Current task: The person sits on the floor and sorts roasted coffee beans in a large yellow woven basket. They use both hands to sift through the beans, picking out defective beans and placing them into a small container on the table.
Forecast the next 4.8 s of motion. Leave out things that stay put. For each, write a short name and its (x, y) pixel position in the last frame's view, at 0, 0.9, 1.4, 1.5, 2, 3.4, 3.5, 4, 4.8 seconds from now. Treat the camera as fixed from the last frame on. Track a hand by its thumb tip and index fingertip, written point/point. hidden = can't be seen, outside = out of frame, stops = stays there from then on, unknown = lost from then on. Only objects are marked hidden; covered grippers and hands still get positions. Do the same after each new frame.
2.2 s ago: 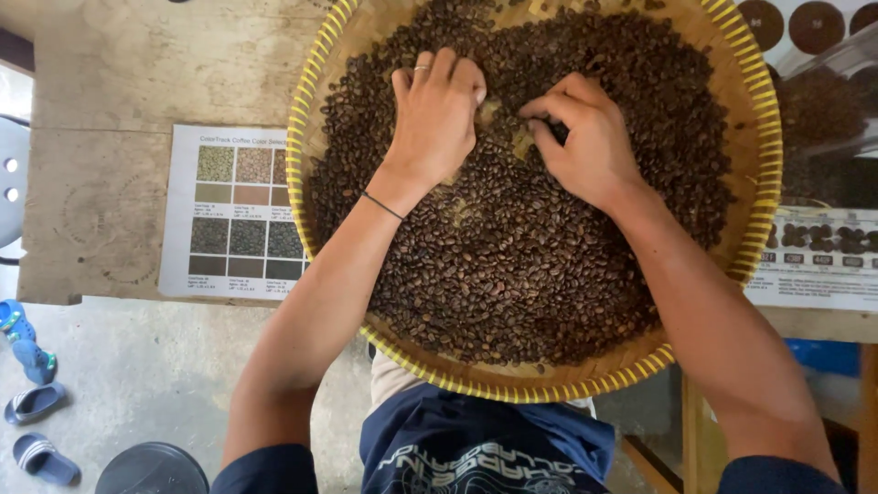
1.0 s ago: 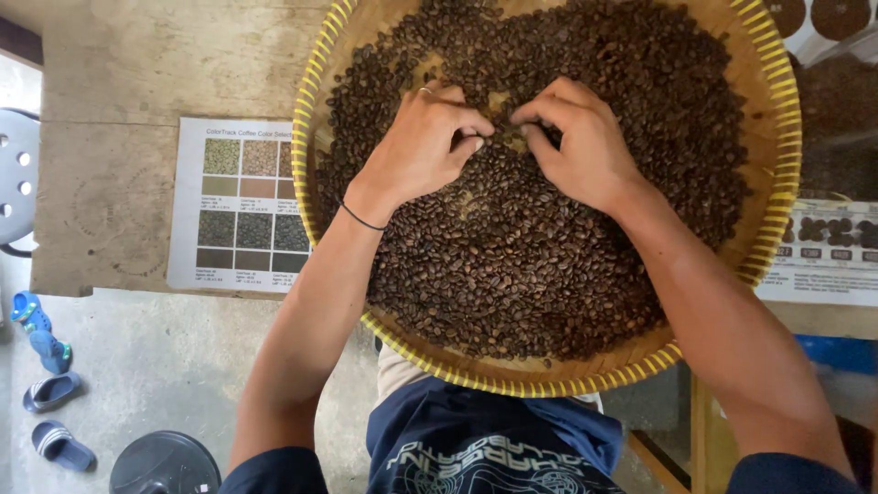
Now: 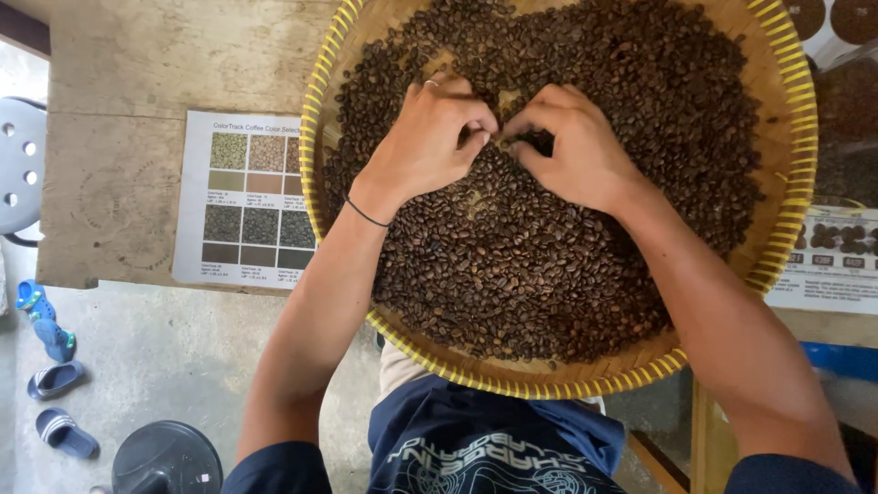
left hand: (486, 132)/(489, 138) (487, 135)/(492, 128) (487, 137)/(486, 138) (490, 143)/(491, 141) (488, 143)/(487, 146) (520, 193)/(514, 186) (520, 172)/(514, 168) (585, 231)/(611, 174) (541, 166)/(553, 113)
right hand: (516, 144)/(508, 132) (521, 135)/(518, 126) (510, 151)/(505, 136) (510, 151)/(506, 134) (523, 135)/(523, 123) (560, 118)/(593, 148) (566, 117)/(587, 142) (596, 89)/(600, 112) (577, 102)/(595, 128)

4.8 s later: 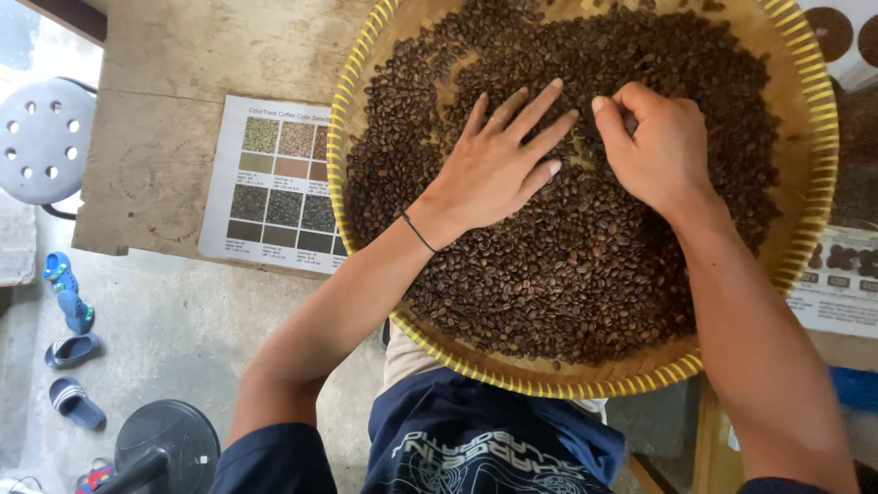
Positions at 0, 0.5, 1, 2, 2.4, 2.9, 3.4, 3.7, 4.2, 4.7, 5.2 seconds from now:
left hand: (557, 163)/(572, 113) (415, 81)/(417, 68) (412, 82)/(413, 73) (485, 86)/(472, 43) (515, 110)/(492, 54) (554, 136)/(555, 89) (560, 155)/(565, 135) (525, 126)/(542, 118) (544, 155)/(542, 140) (514, 112)/(509, 115) (597, 197)/(618, 137)
right hand: (597, 104)/(613, 130) (584, 121)/(588, 130) (574, 125)/(582, 136) (588, 96)/(601, 143) (667, 63)/(657, 106) (674, 64)/(657, 108) (597, 90)/(588, 85) (583, 100)/(580, 98) (598, 101)/(598, 107) (621, 101)/(615, 100) (662, 74)/(648, 82)

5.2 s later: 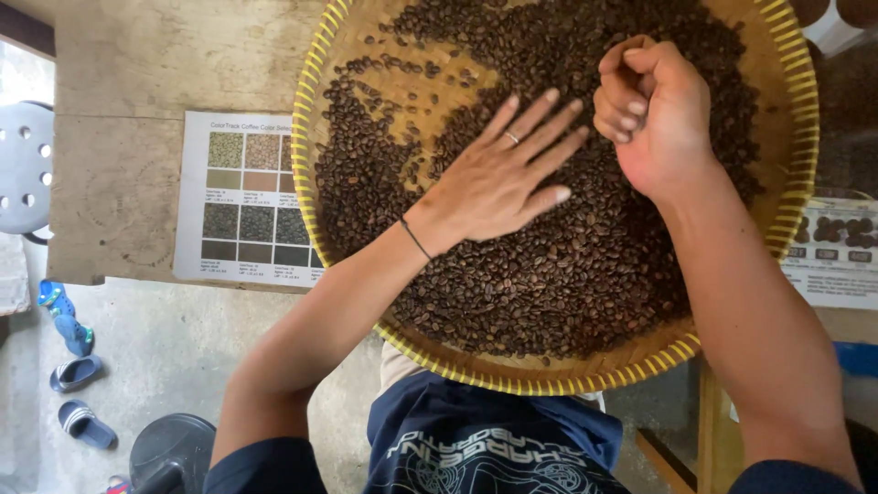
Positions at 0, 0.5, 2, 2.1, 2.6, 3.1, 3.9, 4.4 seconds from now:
left hand: (571, 194)/(589, 130) (508, 158)/(519, 94) (415, 63)/(430, 52) (425, 67)/(436, 57) (451, 57)/(456, 64) (561, 121)/(557, 114) (467, 72)/(459, 66) (526, 92)/(521, 89)
right hand: (628, 62)/(613, 72) (619, 61)/(600, 77) (543, 109)/(534, 107) (543, 109)/(534, 108) (552, 91)/(537, 102) (577, 79)/(565, 121) (609, 53)/(604, 104) (587, 68)/(568, 97)

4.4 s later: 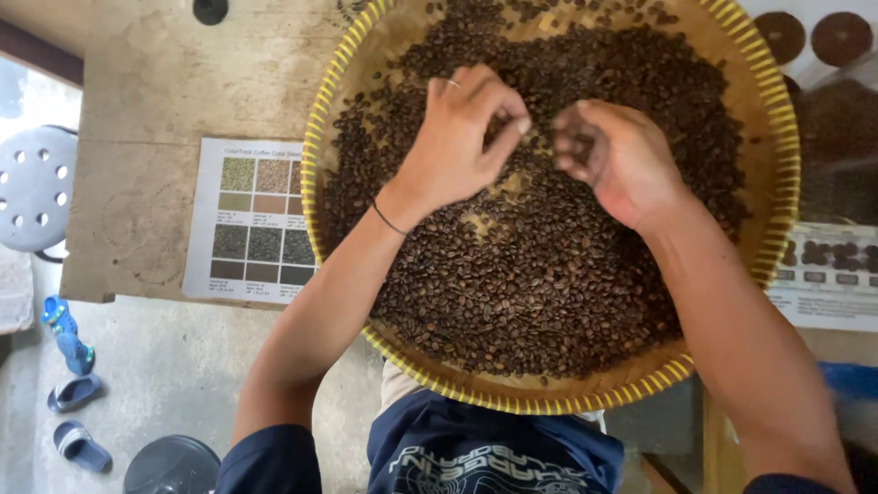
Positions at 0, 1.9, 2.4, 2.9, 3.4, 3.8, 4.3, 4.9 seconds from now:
pile of roasted coffee beans: (535, 195) (535, 195) (535, 195) (526, 204) (534, 190) (517, 202) stops
handful of defective coffee beans: (582, 144) (573, 162) hidden hidden hidden hidden hidden hidden
left hand: (522, 123)/(517, 121) (582, 135)/(626, 77) (565, 174)/(565, 110) (495, 223)/(470, 155) (489, 223)/(491, 169) (451, 227)/(403, 167) (456, 212)/(415, 153) (466, 230)/(443, 171)
right hand: (579, 102)/(561, 128) (584, 112)/(556, 113) (739, 69)/(746, 160) outside (528, 268)/(516, 203) (466, 262)/(458, 188) (420, 143)/(414, 130) (345, 102)/(339, 89)

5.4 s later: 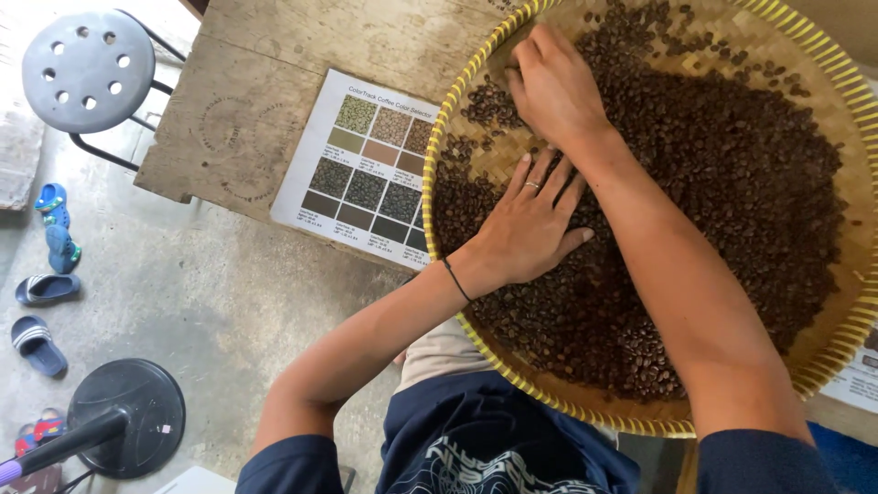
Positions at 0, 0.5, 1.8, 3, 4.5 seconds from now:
pile of roasted coffee beans: (638, 217) (644, 222) (664, 221) (680, 222) (669, 220)
left hand: (590, 233)/(584, 173) (593, 223)/(587, 172) (678, 199)/(694, 155) (632, 112)/(650, 96) (627, 219)/(651, 184)
right hand: (509, 70)/(518, 54) (537, 70)/(546, 71) outside (537, 300)/(569, 212) (784, 255)/(768, 212)

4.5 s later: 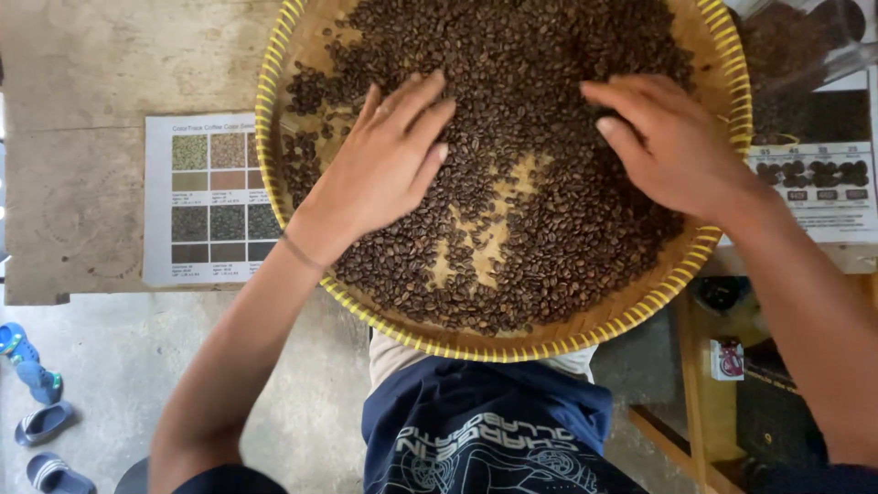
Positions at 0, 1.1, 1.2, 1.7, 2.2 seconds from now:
pile of roasted coffee beans: (501, 137) (496, 119) stops
left hand: (448, 153)/(457, 110) (504, 166)/(486, 66) (496, 147)/(478, 46) (447, 128)/(436, 45) (434, 169)/(403, 65)
right hand: (604, 129)/(581, 92) (475, 146)/(472, 57) (483, 111)/(487, 31) (563, 107)/(565, 35) (597, 125)/(605, 51)

